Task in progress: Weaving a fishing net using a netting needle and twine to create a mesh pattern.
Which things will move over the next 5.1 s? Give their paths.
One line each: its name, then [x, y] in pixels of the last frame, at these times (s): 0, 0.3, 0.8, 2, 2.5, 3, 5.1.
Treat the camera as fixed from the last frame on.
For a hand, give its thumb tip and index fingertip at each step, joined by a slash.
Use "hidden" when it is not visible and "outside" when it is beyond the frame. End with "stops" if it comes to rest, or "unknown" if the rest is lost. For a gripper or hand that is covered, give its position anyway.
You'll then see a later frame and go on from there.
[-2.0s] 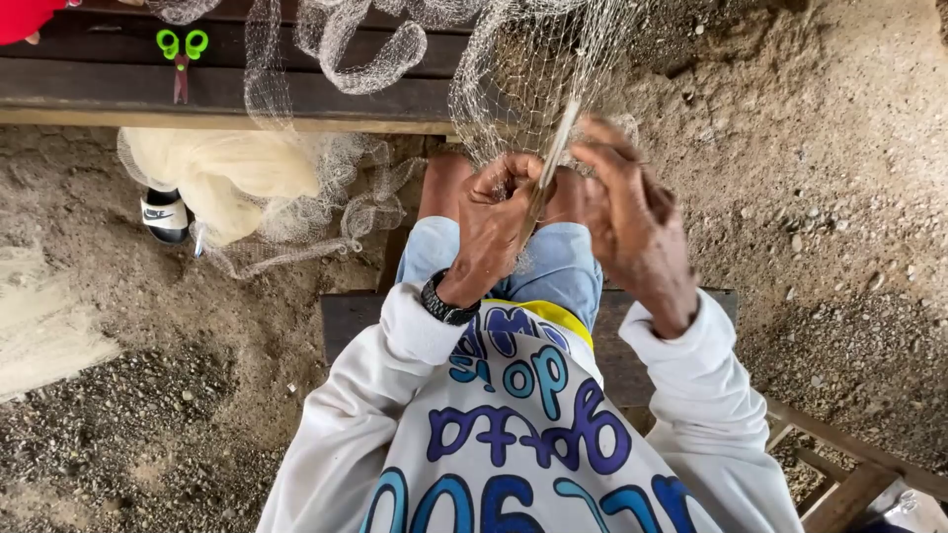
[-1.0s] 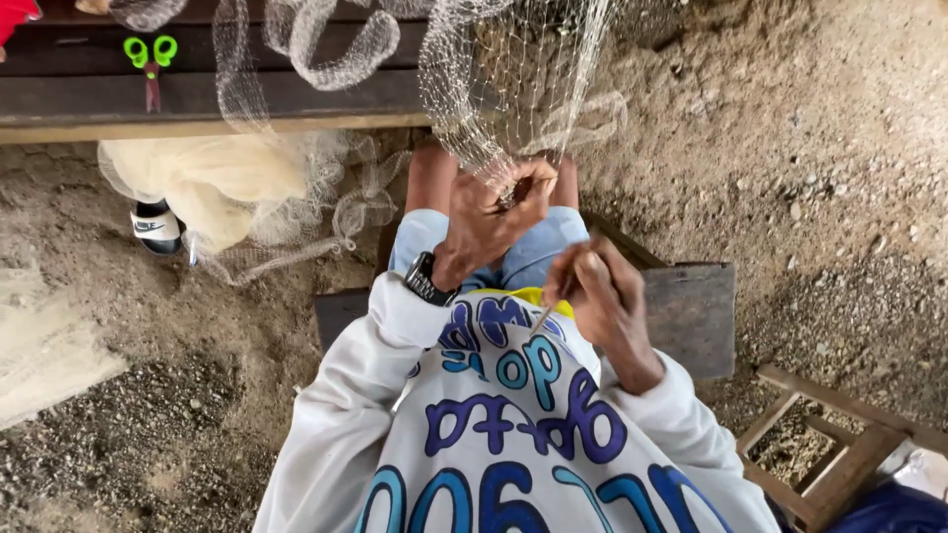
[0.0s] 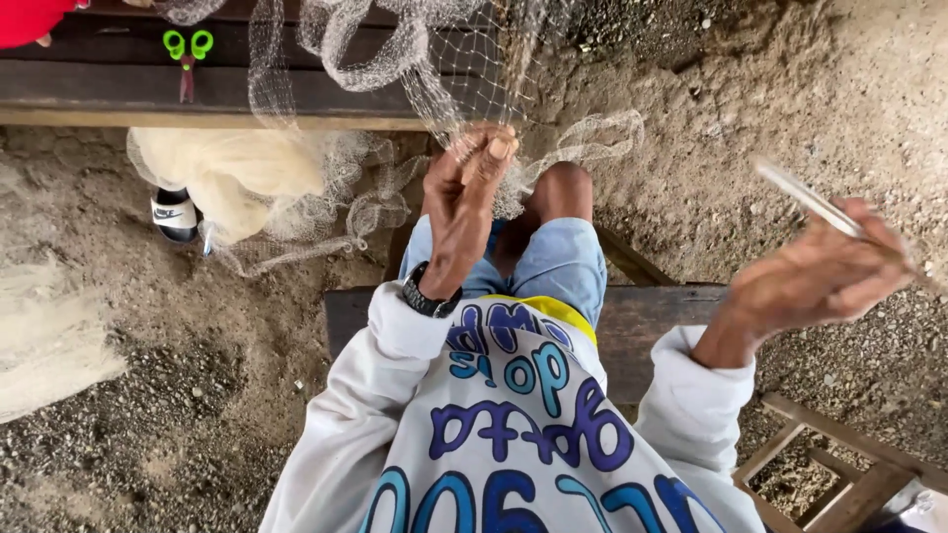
wooden netting needle: [837, 219] [605, 223] [548, 252] [787, 78] [886, 237] hidden hidden
white mesh fishing net: [474, 74] [477, 77] [490, 82] [507, 91] [508, 90] [517, 90] [521, 94]
left hand: [503, 155]/[495, 164] [496, 137]/[510, 141] [511, 150]/[523, 151] [533, 177]/[539, 169] [503, 188]/[526, 194] [487, 248]/[535, 183] [549, 190]/[544, 182]
right hand: [874, 243]/[880, 226] [612, 211]/[611, 206] [546, 213]/[549, 206] [870, 80]/[847, 73] [910, 222]/[911, 240] [629, 288]/[569, 263] unknown

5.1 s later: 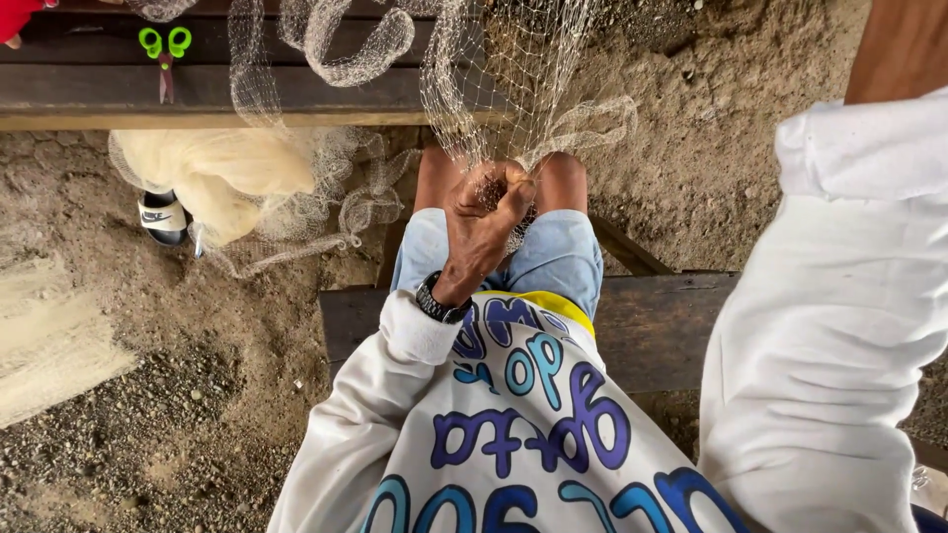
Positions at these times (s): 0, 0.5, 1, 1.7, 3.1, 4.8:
wooden netting needle: hidden [844, 243] [722, 210] [577, 169] hidden [622, 34]
white mesh fishing net: [501, 86] [464, 70] [502, 80] [506, 74] [494, 69] [477, 68]
left hand: [533, 183]/[528, 176] [487, 168]/[488, 163] [526, 183]/[521, 160] [516, 161]/[528, 155] [531, 163]/[529, 149] [479, 168]/[503, 149]

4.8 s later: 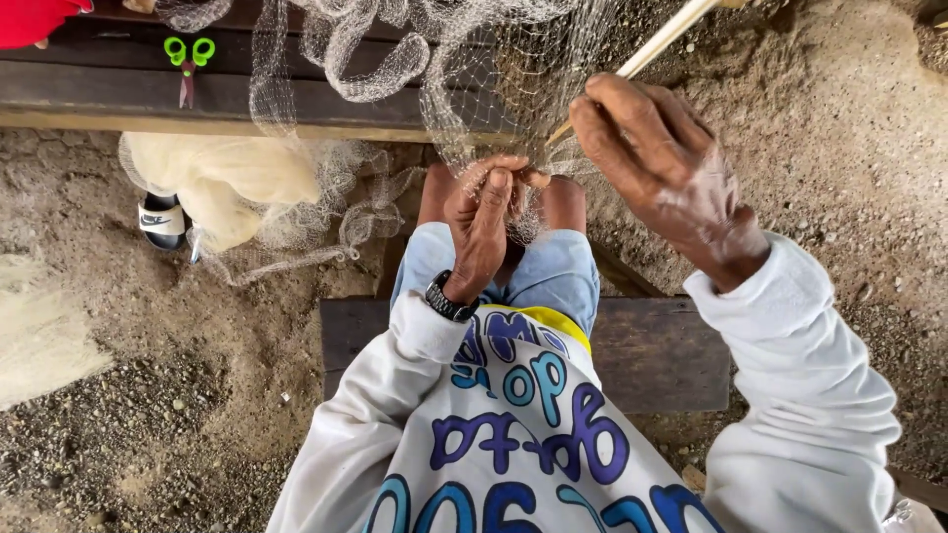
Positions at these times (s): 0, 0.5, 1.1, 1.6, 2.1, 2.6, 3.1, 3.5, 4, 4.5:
wooden netting needle: [637, 62] [596, 64] [607, 246] [614, 351] [608, 354] [534, 307] [562, 230] [585, 166] [582, 141] [571, 268]
white mesh fishing net: [501, 86] [522, 86] [515, 93] [524, 100] [525, 108] [532, 107] [523, 103] [525, 97] stops
left hand: [497, 178]/[520, 162] [468, 193]/[539, 162] [533, 187]/[537, 177] [535, 183]/[547, 172] [535, 206]/[546, 193] [546, 216]/[549, 195] [541, 187]/[541, 183] [549, 185]/[541, 173] [536, 196]/[535, 179] [560, 181]/[547, 170]
right hand: [592, 105]/[585, 102] [600, 122]/[575, 137] [525, 395]/[516, 384] [628, 335]/[611, 315] [628, 328]/[603, 312] [531, 290]/[518, 290] [597, 259]/[588, 234] [596, 161]/[588, 145] [571, 169]/[567, 146] [567, 336]/[559, 335]

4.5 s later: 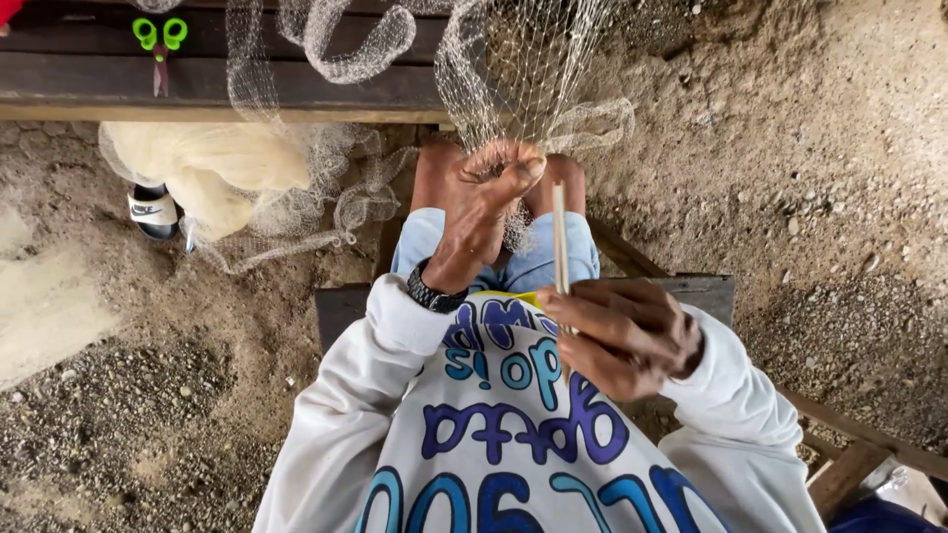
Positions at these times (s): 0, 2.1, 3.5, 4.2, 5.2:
wooden netting needle: [561, 274] hidden [592, 298] hidden [602, 159]
left hand: [552, 175]/[540, 161] [479, 165]/[523, 153] [477, 193]/[510, 173] [463, 167]/[475, 168] [539, 188]/[534, 181]
right hand: [558, 344]/[549, 346] [540, 396]/[537, 385] [590, 313]/[586, 277] [499, 337]/[482, 307] [585, 168]/[579, 162]

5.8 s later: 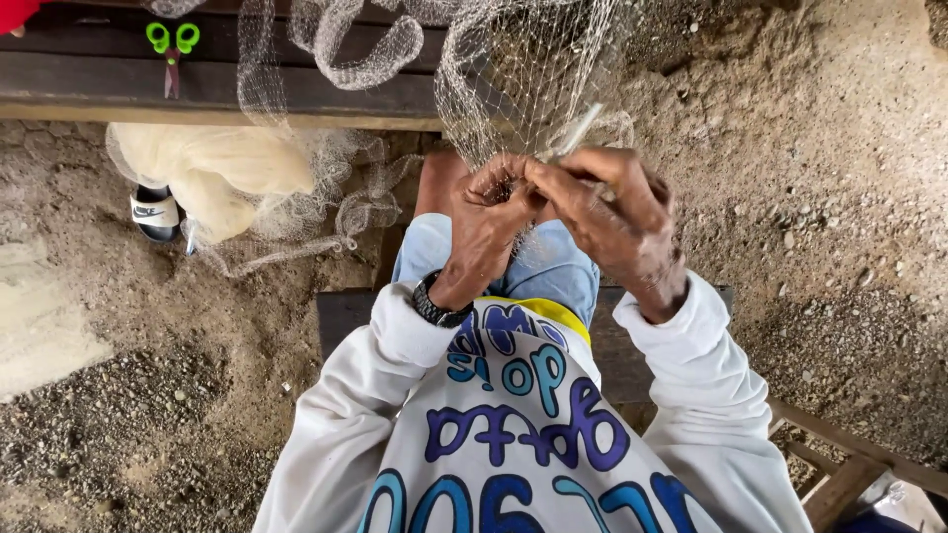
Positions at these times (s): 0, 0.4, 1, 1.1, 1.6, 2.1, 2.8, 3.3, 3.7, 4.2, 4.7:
wooden netting needle: [566, 145] [575, 332] [549, 338] [550, 339] [621, 202] [542, 243] [544, 201] [536, 196] [533, 202] [738, 47] [567, 352]
white mesh fishing net: [518, 81] [502, 80] [514, 88] [512, 90] [481, 82] [505, 90] [516, 85] [498, 87] [502, 90] [477, 87] [492, 92]
left hand: [543, 186]/[547, 176] [531, 174]/[524, 170] [543, 176]/[538, 170] [541, 178]/[537, 173] [502, 160]/[518, 147] [531, 168]/[547, 158] [520, 164]/[527, 155] [505, 167]/[513, 156] [509, 177]/[519, 172] [506, 184]/[508, 180] [477, 200]/[480, 183]
right hand: [544, 184]/[543, 169] [699, 361]/[597, 327] [553, 299]/[534, 298] [549, 300]/[532, 299] [628, 217]/[625, 199] [540, 219]/[546, 216] [566, 185]/[568, 180] [550, 179]/[559, 175] [544, 183]/[553, 183] outside [611, 344]/[562, 305]

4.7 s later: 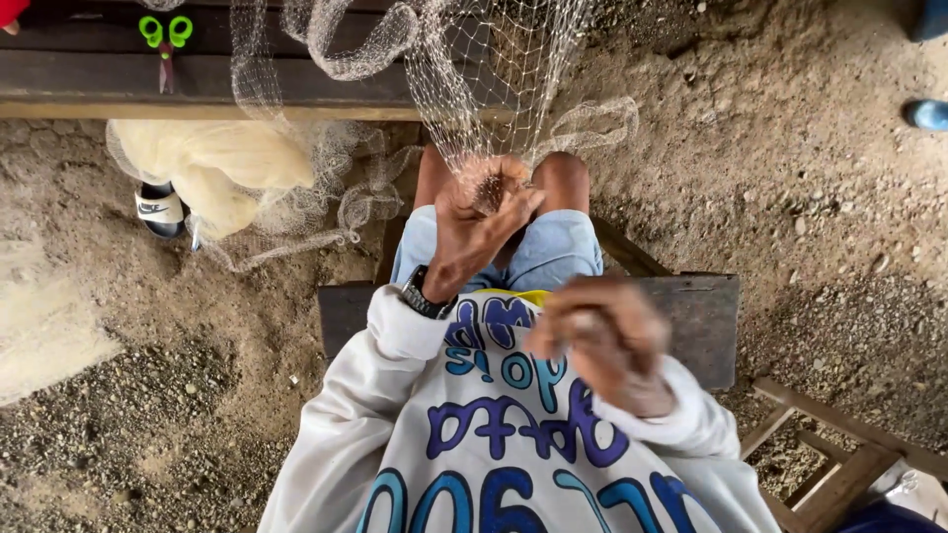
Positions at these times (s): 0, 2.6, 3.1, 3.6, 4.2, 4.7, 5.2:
wooden netting needle: [560, 348] hidden hidden hidden hidden hidden [563, 178]
white mesh fishing net: [486, 81] [462, 59] [477, 63] [489, 72] [493, 64] [504, 62] [508, 64]
left hand: [473, 192]/[475, 175] [490, 153]/[493, 136] [489, 177]/[502, 182] [512, 167]/[524, 178] [498, 170]/[522, 180] [494, 183]/[527, 172] [517, 168]/[533, 173]

